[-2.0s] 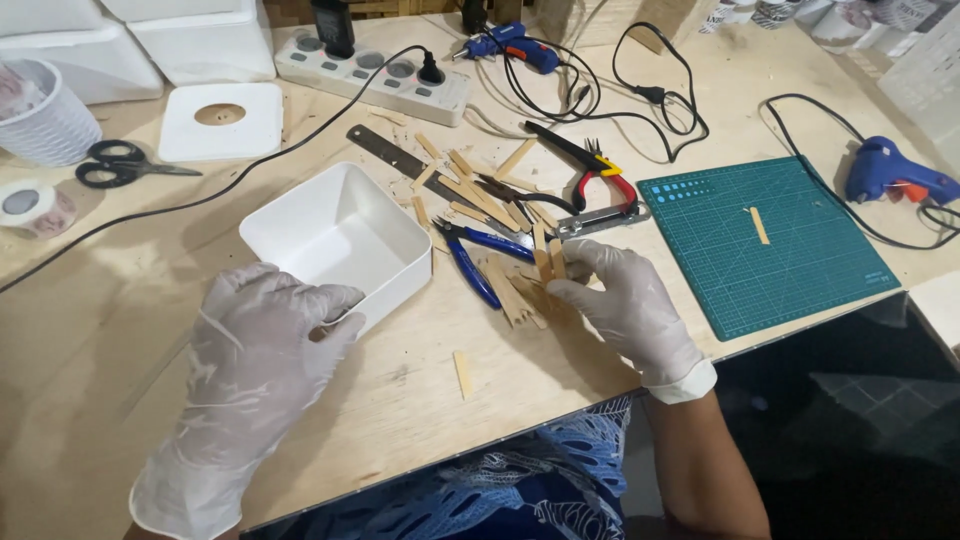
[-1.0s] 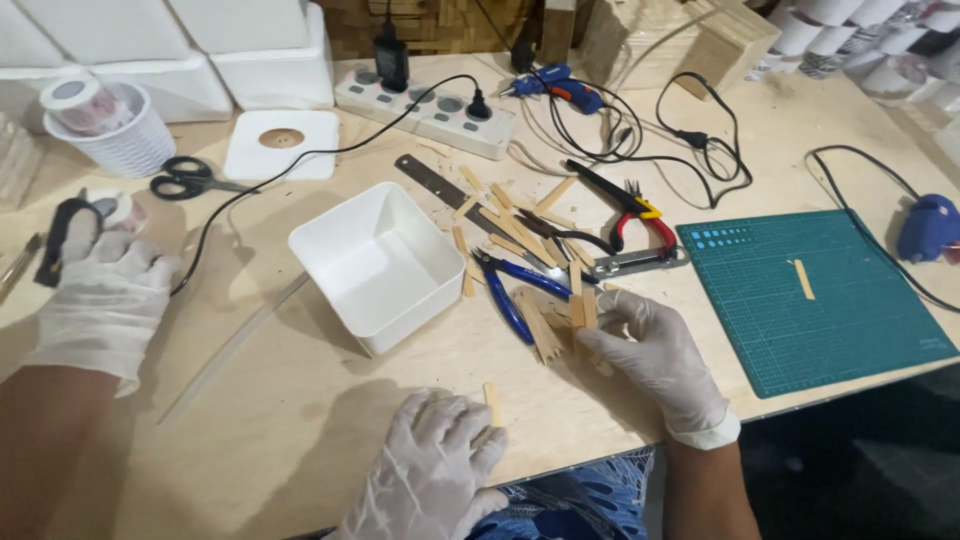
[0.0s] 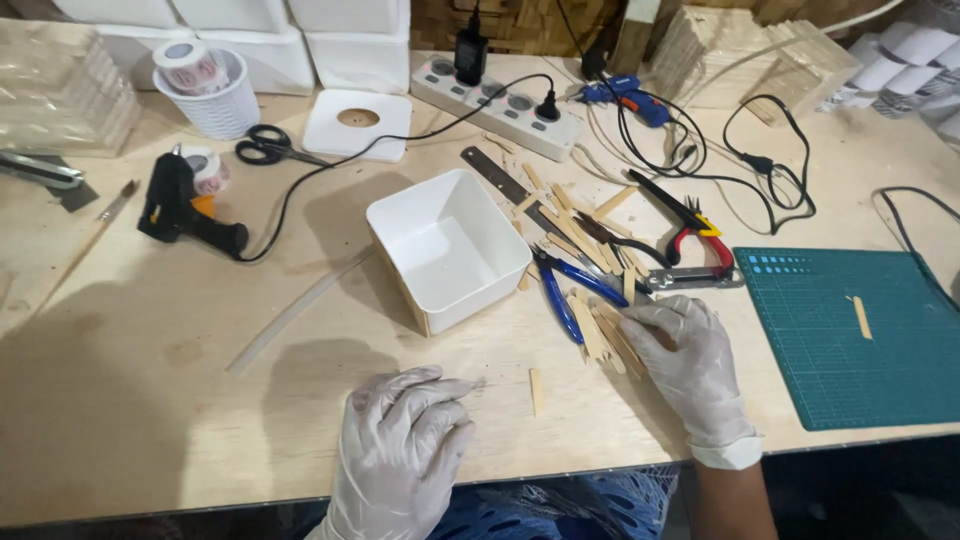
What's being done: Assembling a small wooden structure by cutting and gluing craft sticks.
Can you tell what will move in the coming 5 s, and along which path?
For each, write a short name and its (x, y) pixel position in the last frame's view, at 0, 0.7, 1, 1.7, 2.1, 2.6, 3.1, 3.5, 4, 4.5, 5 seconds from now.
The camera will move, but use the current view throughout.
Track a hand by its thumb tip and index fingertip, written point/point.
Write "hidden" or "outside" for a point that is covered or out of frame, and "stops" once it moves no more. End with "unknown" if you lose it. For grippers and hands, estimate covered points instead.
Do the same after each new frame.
white plastic box partly clad in craft sticks: (449, 251) (449, 237) (461, 248) (376, 324) (398, 279) (426, 236) (420, 255) stops
long wooden craft stick: hidden hidden hidden hidden hidden (600, 182) (442, 365) (370, 386) (393, 344) (388, 345) (524, 420)
steel ruler: (537, 213) (537, 213) (537, 213) (537, 213) (538, 207) (569, 236) (560, 229) stops
left hand: (463, 419)/(463, 418) (476, 333)/(454, 276) (416, 307)/(444, 303) (377, 382)/(391, 374) (432, 346)/(431, 334) (510, 306)/(482, 253) (450, 395)/(461, 338) (377, 385)/(427, 383) (387, 373)/(426, 388) (384, 378)/(405, 387) (506, 442)/(516, 418)
right hand: (624, 327)/(626, 312) (642, 309)/(642, 296) (646, 313)/(646, 301) (649, 295)/(655, 285) (586, 243)/(597, 241) (609, 202)/(616, 216) (501, 378)/(491, 367) (473, 401)/(469, 368) (630, 347)/(629, 344) (542, 334)/(584, 272) (516, 434)/(503, 415)

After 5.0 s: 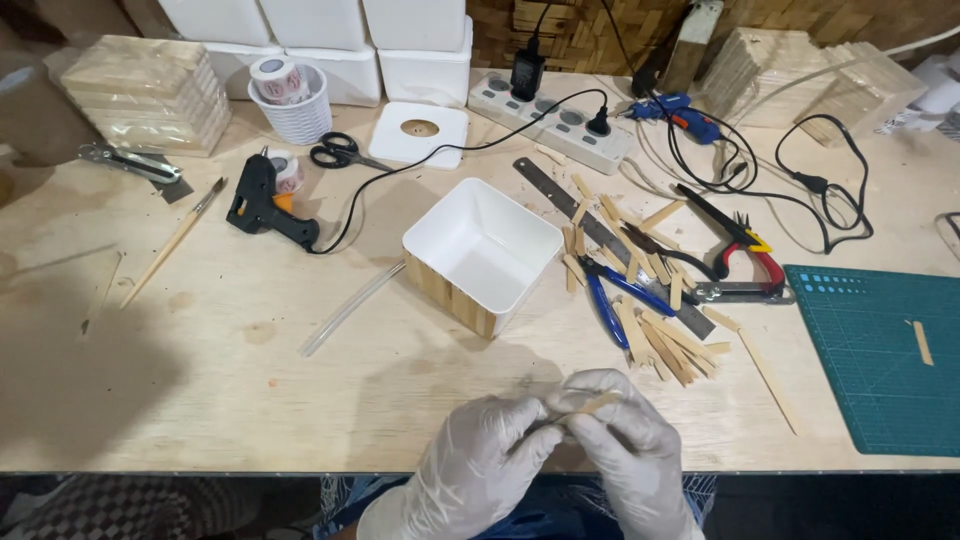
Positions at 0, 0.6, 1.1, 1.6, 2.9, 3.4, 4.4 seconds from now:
white plastic box partly clad in craft sticks: (482, 255) (483, 243) (524, 224) (497, 208) (507, 214) (502, 222) (465, 206)
long wooden craft stick: (578, 409) (610, 348) (571, 269) (511, 255) (526, 262) (537, 264) (510, 241)
left hand: (561, 429)/(570, 407) (468, 325)/(490, 306) (557, 290)/(547, 262) (524, 269)/(528, 241) (503, 258)/(478, 298) (490, 262)/(474, 293) (461, 258)/(478, 258)
right hand: (570, 422)/(558, 403) (627, 367)/(607, 368) (603, 287)/(593, 275) (557, 261)/(560, 250) (562, 269)/(569, 265) (627, 214)/(610, 209) (616, 322)/(635, 266)

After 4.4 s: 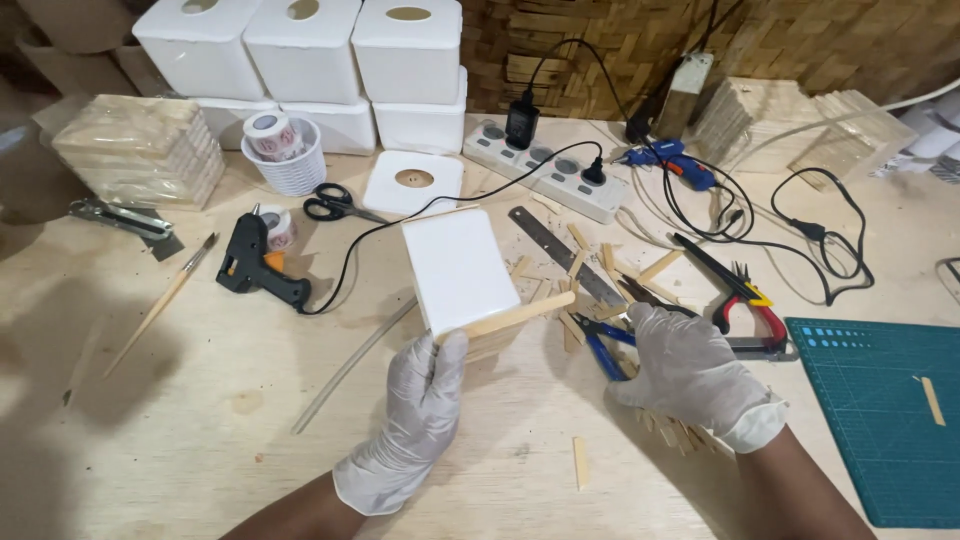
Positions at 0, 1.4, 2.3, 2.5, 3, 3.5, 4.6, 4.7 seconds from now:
white plastic box partly clad in craft sticks: (461, 279) (459, 297) (480, 309) (482, 311) (485, 310) (489, 312) (504, 325) (505, 325)
blue-handled cutters: (603, 341) (593, 390) (569, 395) (570, 396) (570, 402) (585, 416) (583, 427) (583, 427)
long wooden craft stick: (507, 318) (503, 329) (522, 351) (522, 353) (524, 355) (538, 371) (541, 379) (541, 379)
left hand: (456, 339)/(474, 334) (459, 352)/(471, 314) (470, 368)/(473, 396) (470, 367)/(488, 376) (473, 367)/(493, 334) (484, 386)/(505, 341) (493, 383)/(517, 352) (493, 384)/(518, 353)
right hand: (617, 387)/(635, 327) (619, 400)/(576, 390) (585, 418)/(566, 419) (582, 419)/(568, 416) (580, 424)/(569, 434) (606, 436)/(572, 409) (601, 447)/(561, 421) (601, 448)/(563, 419)

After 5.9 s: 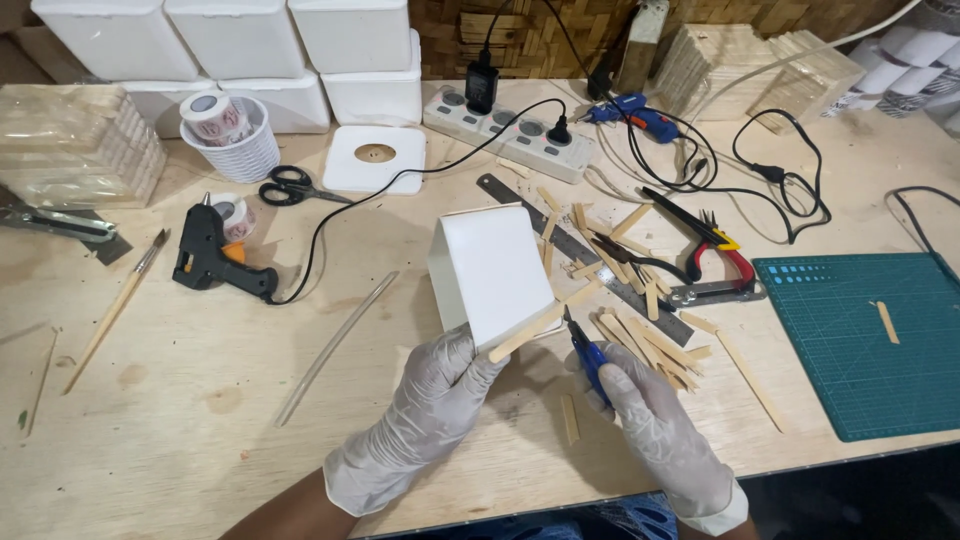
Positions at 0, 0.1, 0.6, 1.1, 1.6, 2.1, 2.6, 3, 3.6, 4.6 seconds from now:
white plastic box partly clad in craft sticks: (490, 276) (485, 276) (491, 289) (503, 295) (520, 310) (513, 309) (514, 309) (515, 307) (505, 314) (469, 301)
blue-handled cutters: (588, 355) (588, 354) (584, 347) (591, 379) (595, 402) (590, 414) (595, 401) (596, 399) (591, 418) (567, 403)
long wooden craft stick: (545, 320) (544, 316) (547, 312) (551, 338) (556, 353) (543, 365) (542, 356) (552, 356) (550, 356) (527, 360)
left hand: (499, 351)/(514, 313) (503, 355)/(513, 313) (500, 351)/(492, 307) (488, 340)/(496, 346) (486, 353)/(511, 358) (470, 350)/(496, 356) (468, 348)/(516, 339) (482, 347)/(516, 338) (477, 374)/(471, 344) (447, 396)/(447, 341)
right hand: (605, 366)/(580, 362) (600, 364)/(579, 379) (598, 369)/(569, 366) (607, 403)/(586, 396) (612, 433)/(576, 412) (606, 439)/(572, 427) (611, 426)/(588, 408) (616, 432)/(607, 386) (612, 435)/(584, 410) (597, 434)/(551, 402)

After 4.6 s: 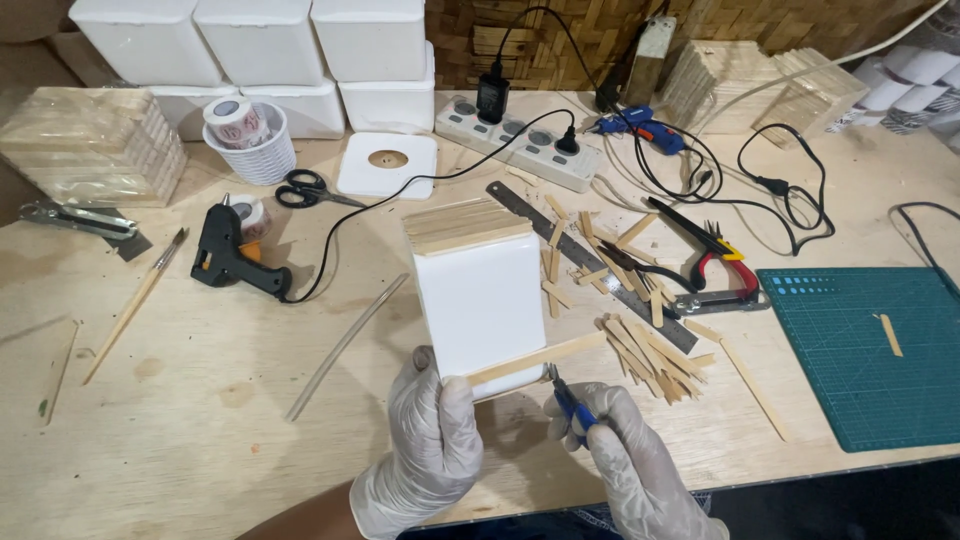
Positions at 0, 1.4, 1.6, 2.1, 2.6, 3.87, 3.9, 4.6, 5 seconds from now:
white plastic box partly clad in craft sticks: (477, 300) (492, 305) (493, 305) (493, 306) (495, 298) (412, 270) stops
blue-handled cutters: (570, 402) (567, 406) (568, 407) (567, 402) (569, 391) (619, 388) (620, 388) (592, 374) (609, 383)
long wooden craft stick: (533, 359) (539, 358) (541, 358) (540, 360) (543, 347) (549, 353) (547, 353) (486, 306) (498, 316)
round stick-covered holder with purple rim: hidden (806, 355) (806, 355) (806, 355) (806, 355) (806, 355) (806, 355) (806, 355) (829, 340)
left hand: (454, 391)/(455, 338) (464, 377)/(474, 328) (464, 378)/(472, 331) (470, 378)/(475, 331) (478, 368)/(475, 320) (506, 372)/(512, 344) (511, 366)/(508, 360) (495, 335)/(511, 347) (501, 346)/(518, 360)
right hand: (599, 432)/(555, 402) (590, 428)/(546, 417) (588, 429)/(550, 431) (586, 423)/(552, 415) (585, 411)/(546, 389) (639, 407)/(615, 365) (642, 406)/(617, 362) (587, 393)/(608, 362) (823, 376)/(884, 346)

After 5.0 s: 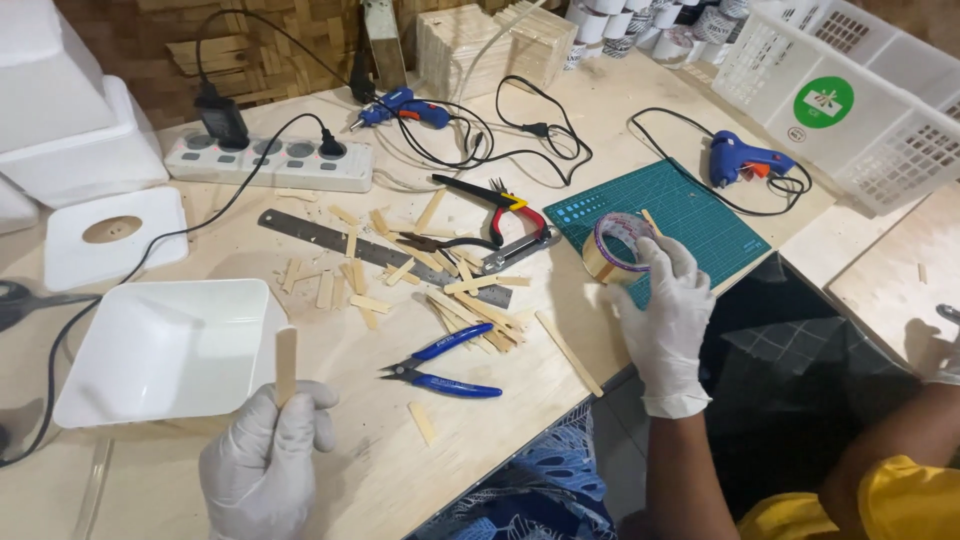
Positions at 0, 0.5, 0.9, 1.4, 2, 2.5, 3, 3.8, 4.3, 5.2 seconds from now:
long wooden craft stick: (285, 368) (189, 378) (297, 373) (233, 380) (115, 346) (115, 334) outside (153, 158) outside outside
round stick-covered holder with purple rim: (619, 249) (506, 247) (393, 322) (393, 332) (331, 318) (336, 285) outside (347, 125) (53, 183) outside
left hand: (300, 399)/(329, 402) (255, 399)/(270, 377) (341, 397)/(346, 372) (302, 389)/(305, 406) (157, 328)/(186, 415) (180, 340)/(211, 370) outside (263, 206)/(254, 172) outside outside
right hand: (610, 287)/(637, 246) (550, 284)/(549, 273) (426, 374)/(417, 370) (368, 478)/(358, 255) (247, 437)/(253, 268) (305, 417)/(276, 229) (35, 116)/(14, 81) (295, 206)/(251, 108) outside outside

